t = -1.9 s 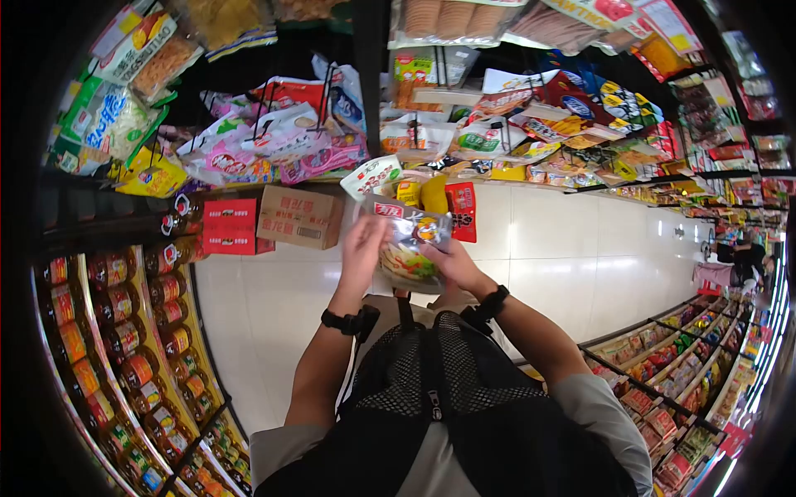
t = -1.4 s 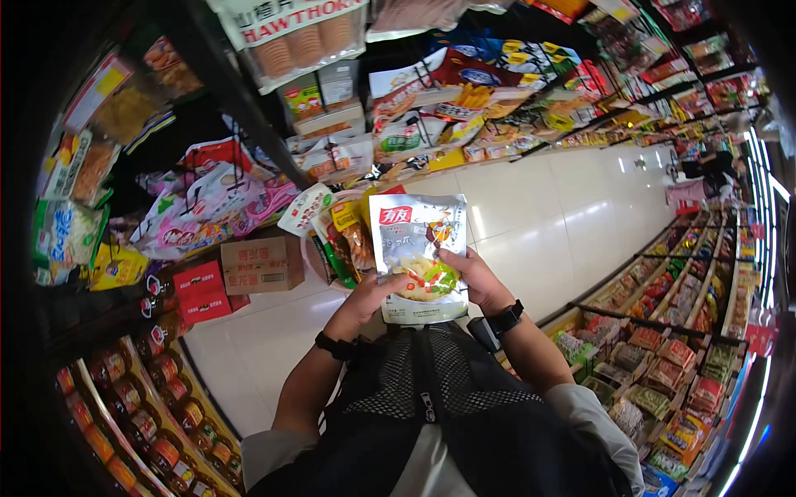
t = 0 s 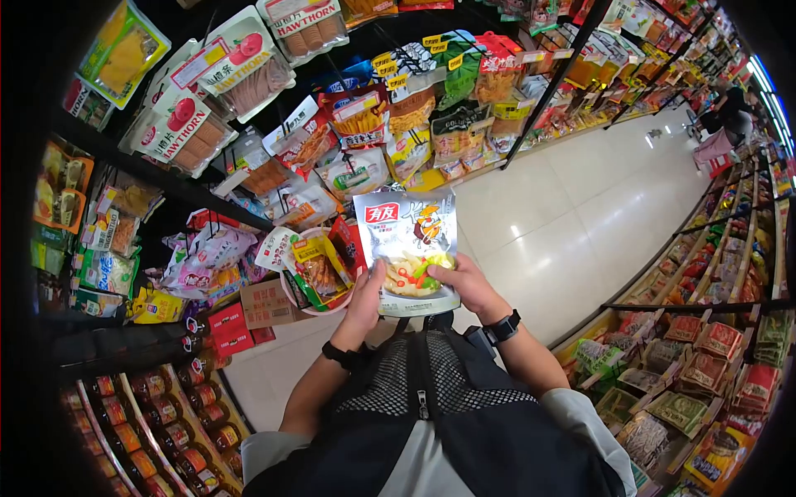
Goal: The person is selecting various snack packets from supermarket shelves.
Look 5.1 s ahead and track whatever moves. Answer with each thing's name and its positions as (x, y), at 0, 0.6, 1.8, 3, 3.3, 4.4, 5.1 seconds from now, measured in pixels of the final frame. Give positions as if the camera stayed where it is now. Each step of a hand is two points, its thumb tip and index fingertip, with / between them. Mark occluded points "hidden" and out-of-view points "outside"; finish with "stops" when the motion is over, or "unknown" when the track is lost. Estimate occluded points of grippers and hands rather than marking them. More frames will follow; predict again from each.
silver chicken feet pouch: (409, 252) (484, 243) (626, 146) (696, 139) (702, 124) (713, 118) (717, 108)
left hand: (377, 262)/(393, 256) (444, 245)/(461, 239) (608, 124)/(614, 141) (689, 122)/(690, 136) (696, 111)/(698, 122) (708, 105)/(709, 115) (711, 99)/(713, 107)
right hand: (431, 268)/(421, 259) (518, 245)/(495, 251) (646, 157)/(629, 157) (706, 150)/(697, 147) (712, 133)/(704, 132) (721, 127)/(714, 124) (724, 113)/(719, 113)

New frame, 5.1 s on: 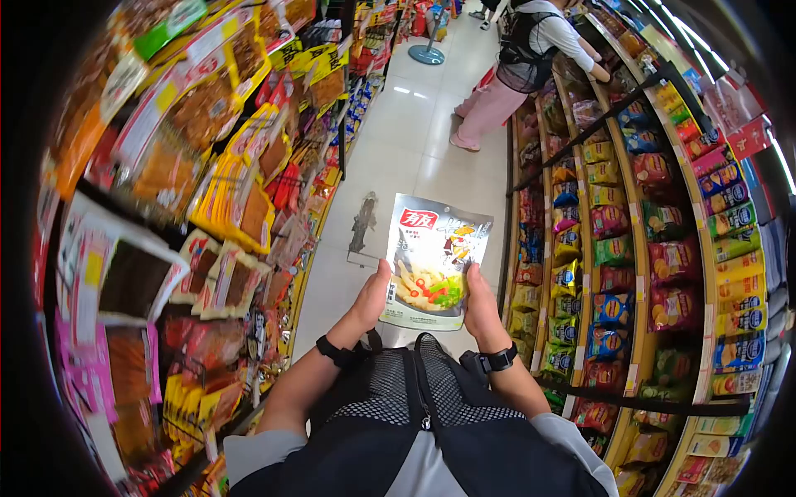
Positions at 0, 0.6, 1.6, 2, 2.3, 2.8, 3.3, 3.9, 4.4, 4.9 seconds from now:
silver chicken feet pouch: (433, 262) (440, 139) (420, 13) outside outside outside outside outside outside outside
left hand: (383, 262)/(412, 266) (415, 128)/(427, 141) (414, 6)/(408, 5) outside outside outside outside outside outside outside
right hand: (476, 263)/(451, 261) (473, 125)/(456, 132) (436, 4)/(428, 7) outside outside outside outside outside outside outside

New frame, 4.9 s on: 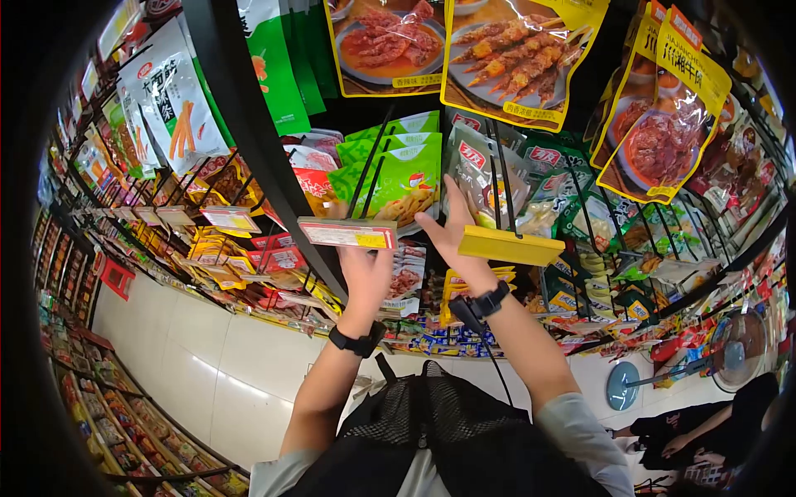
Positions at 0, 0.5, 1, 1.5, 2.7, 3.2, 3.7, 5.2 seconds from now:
green chicken feet pouch: (392, 186) (402, 220) (399, 289) (360, 338) (148, 366) (114, 332) (97, 315) (75, 291)
left hand: (387, 231)/(365, 211) (376, 234)/(376, 232) (352, 295)/(360, 279) (327, 358)/(334, 342) (154, 387)/(157, 383) (117, 348)/(119, 346) (97, 325)/(99, 324) (75, 296)/(77, 295)
right hand: (423, 214)/(449, 178) (438, 221)/(444, 203) (440, 279)/(429, 261) (398, 345)/(389, 330) (150, 360)/(151, 363) (117, 322)/(119, 327) (99, 311)/(100, 311) (76, 286)/(77, 288)

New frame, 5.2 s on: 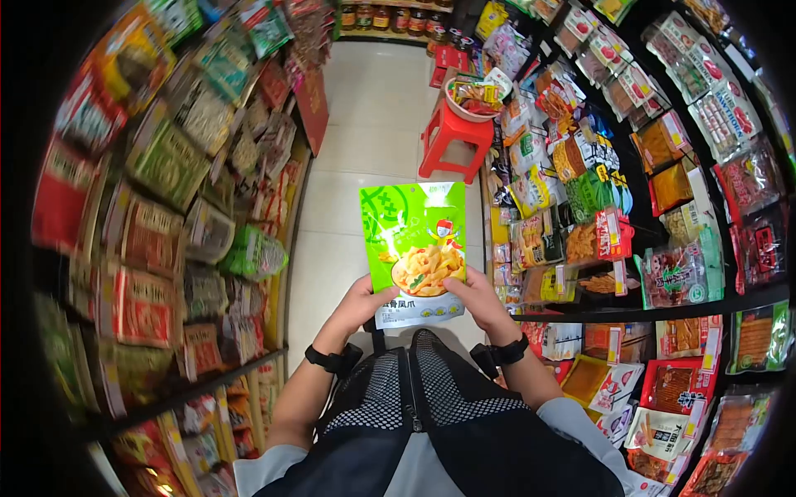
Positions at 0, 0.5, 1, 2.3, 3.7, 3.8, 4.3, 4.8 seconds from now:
green chicken feet pouch: (417, 253) (430, 116) (461, 63) (508, 62) hidden hidden hidden hidden
yellow chicken feet pouch: (473, 97) (473, 97) (473, 97) (488, 65) (391, 261) (405, 300) (454, 437) outside
left hand: (398, 291)/(403, 279) (417, 138)/(418, 137) (450, 70)/(448, 74) (486, 49)/(487, 60) (414, 217)/(404, 234) (428, 259)/(420, 278) (482, 415)/(471, 426) outside
right hand: (446, 281)/(438, 269) (448, 128)/(441, 125) (466, 76)/(462, 77) (477, 53)/(482, 54) (379, 222)/(380, 245) (396, 268)/(394, 290) (452, 433)/(448, 442) outside

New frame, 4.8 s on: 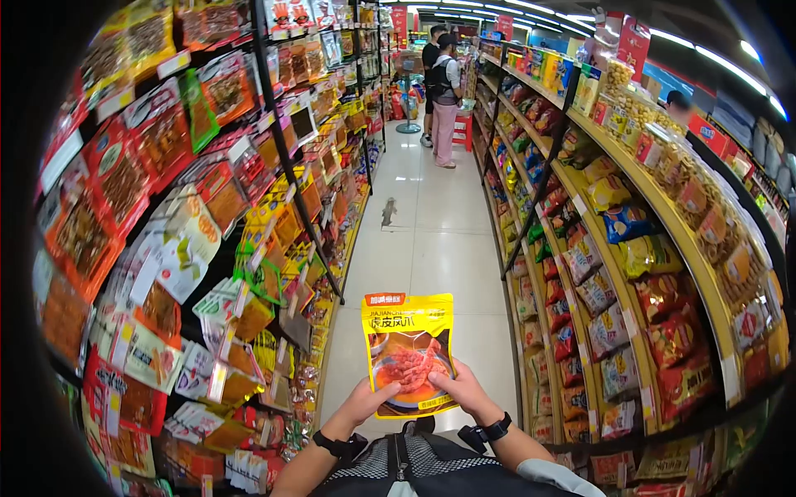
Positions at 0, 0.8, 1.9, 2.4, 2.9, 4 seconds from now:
yellow chicken feet pouch: (410, 354) (409, 162) (416, 96) (407, 77) (403, 72) (366, 46)
left hand: (399, 386)/(403, 368) (406, 191)/(411, 190) (409, 107)/(412, 110) (403, 88)/(406, 90) (399, 78)/(401, 80) (376, 43)/(373, 37)
right hand: (431, 374)/(427, 357) (425, 183)/(425, 184) (423, 104)/(422, 106) (414, 85)/(414, 86) (412, 77)/(410, 80) (372, 39)/(368, 40)

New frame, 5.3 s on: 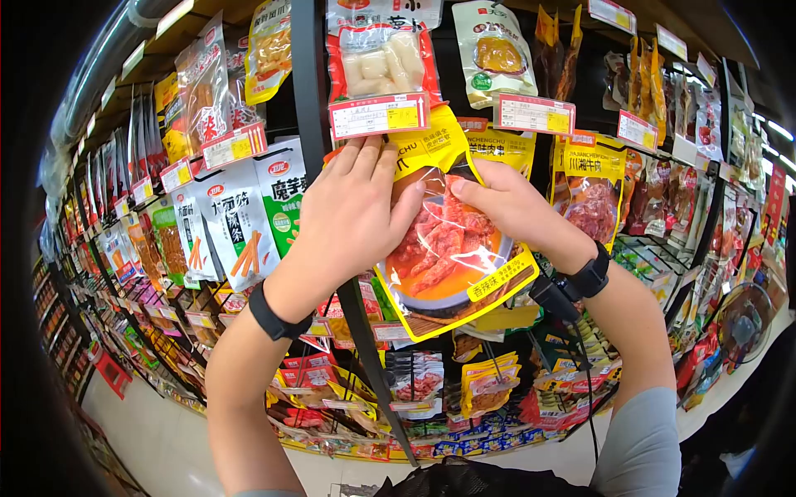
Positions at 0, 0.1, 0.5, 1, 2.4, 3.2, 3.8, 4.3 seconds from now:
yellow chicken feet pouch: (442, 230) (439, 227) (407, 188) (397, 178) (397, 178) hidden hidden hidden
white spicy gluten strip packet: (239, 224) (239, 224) (239, 224) (239, 224) (197, 256) (235, 417) (159, 429) (113, 424)
left hand: (414, 183)/(389, 144) (416, 183)/(390, 146) (420, 211)/(402, 194) (298, 304)/(295, 292) (152, 251)/(168, 236) (229, 436)/(231, 419) (164, 447)/(169, 444) (118, 437)/(123, 437)
right hand: (455, 185)/(448, 180) (449, 187)/(443, 182) (411, 219)/(408, 214) (462, 246)/(456, 222) (182, 240)/(186, 227) (249, 429)/(246, 424) (174, 440)/(173, 438) (124, 434)/(125, 431)

